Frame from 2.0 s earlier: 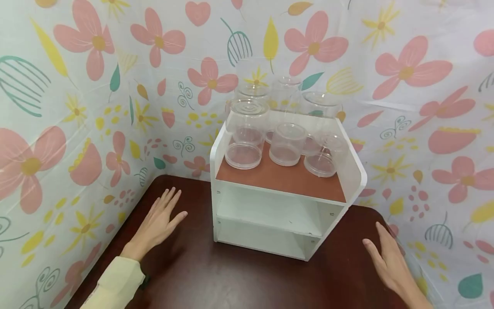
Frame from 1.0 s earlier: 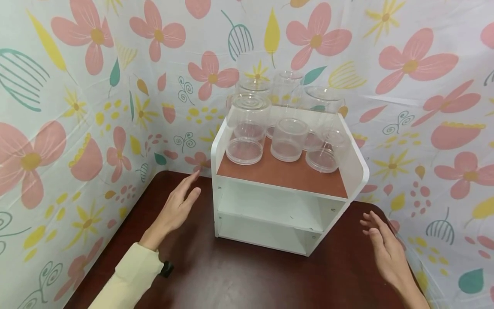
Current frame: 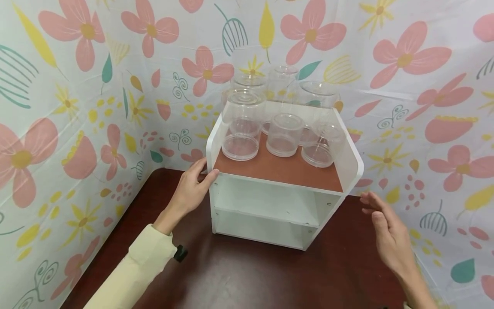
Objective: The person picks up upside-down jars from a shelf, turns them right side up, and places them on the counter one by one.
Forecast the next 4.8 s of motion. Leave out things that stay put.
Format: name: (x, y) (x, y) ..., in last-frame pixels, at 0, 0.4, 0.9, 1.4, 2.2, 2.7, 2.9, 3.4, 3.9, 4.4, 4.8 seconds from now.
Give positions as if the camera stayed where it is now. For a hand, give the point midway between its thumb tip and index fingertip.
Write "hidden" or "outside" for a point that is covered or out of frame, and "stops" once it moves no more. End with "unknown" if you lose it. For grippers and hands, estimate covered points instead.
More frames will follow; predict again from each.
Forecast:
right hand: (379, 200) (389, 190) (392, 164) (390, 144) (353, 132) (334, 130) (332, 130) (329, 131) (328, 132) (331, 131) (336, 135)

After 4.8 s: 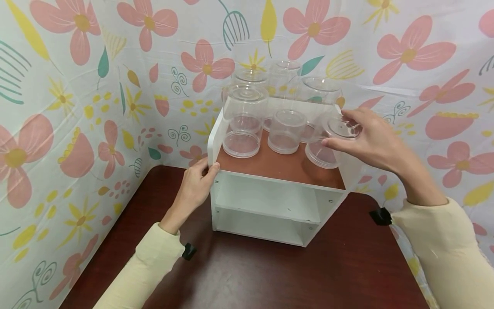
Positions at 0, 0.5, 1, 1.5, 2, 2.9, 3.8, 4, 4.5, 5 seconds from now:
small clear plastic jar: (332, 142) (347, 150) (351, 167) (353, 186) (353, 201) (339, 222) (318, 240) (314, 241) (302, 245) (295, 246)
left hand: (227, 166) (225, 168) (226, 167) (227, 165) (226, 167) (227, 167) (228, 166) (227, 166) (226, 162) (215, 184)
right hand: (340, 133) (355, 137) (359, 158) (360, 179) (361, 192) (350, 213) (330, 229) (327, 230) (318, 235) (312, 238)

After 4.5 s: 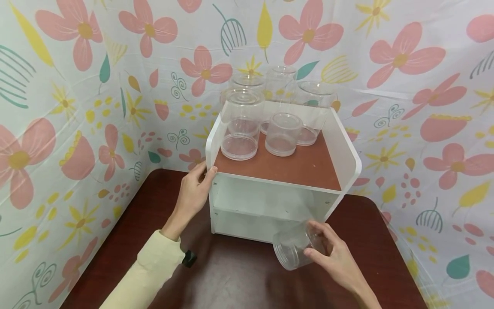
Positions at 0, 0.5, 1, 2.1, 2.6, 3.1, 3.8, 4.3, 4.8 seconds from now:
small clear plastic jar: (299, 245) (292, 247) (287, 248) (274, 250) (268, 250) (263, 249) (248, 241) (236, 242) (221, 235)
left hand: (223, 164) (213, 186) (229, 213) (265, 248) (266, 250) (262, 248) (246, 237) (236, 237) (222, 231)
right hand: (314, 235) (308, 239) (304, 239) (293, 245) (287, 246) (284, 245) (316, 232) (340, 219) (339, 206)

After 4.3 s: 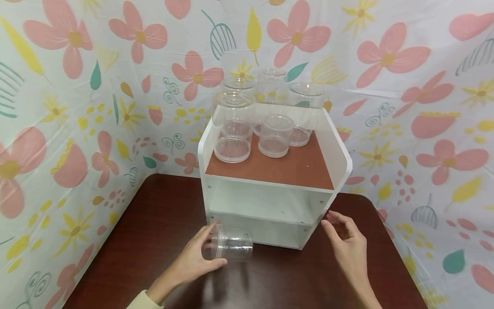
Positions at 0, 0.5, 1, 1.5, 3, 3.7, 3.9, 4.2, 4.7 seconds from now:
small clear plastic jar: (231, 244) (215, 238) (209, 239) (212, 242) (219, 251) stops
left hand: (231, 239) (217, 233) (214, 234) (217, 236) (226, 246) (227, 248) (228, 247) (228, 248) (226, 238)
right hand: (334, 217) (333, 205) stops

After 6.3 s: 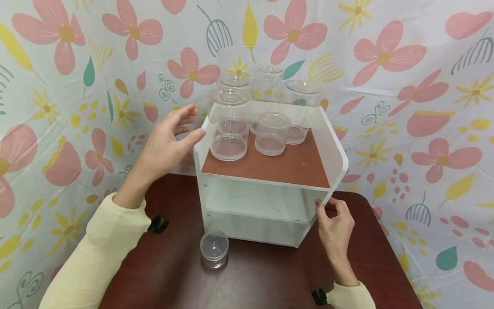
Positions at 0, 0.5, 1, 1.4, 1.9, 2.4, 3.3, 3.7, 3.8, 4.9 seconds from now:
large clear plastic jar: (230, 124) (230, 124) (230, 124) (230, 124) (230, 125) (228, 125) (215, 140) (207, 159) (206, 163) (213, 207)
left hand: (209, 119) (220, 104) (228, 102) (231, 101) (232, 102) (231, 101) (207, 115) (200, 135) (199, 138) (205, 186)

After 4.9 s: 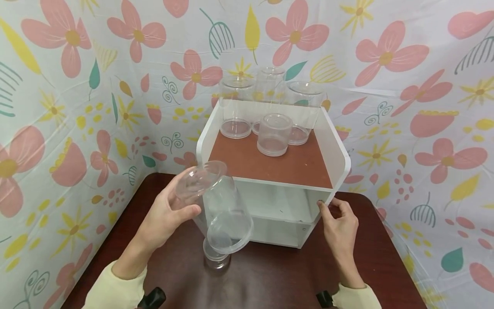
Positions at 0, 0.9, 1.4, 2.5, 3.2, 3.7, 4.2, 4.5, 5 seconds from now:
large clear plastic jar: (215, 207) (232, 232) (240, 235) (255, 242) stops
left hand: (208, 186) (227, 212) (235, 218) (250, 224) (247, 223) stops
right hand: (331, 201) (332, 201) (331, 200) (332, 205) (318, 233) (294, 245) (280, 252) (279, 252) (276, 253)

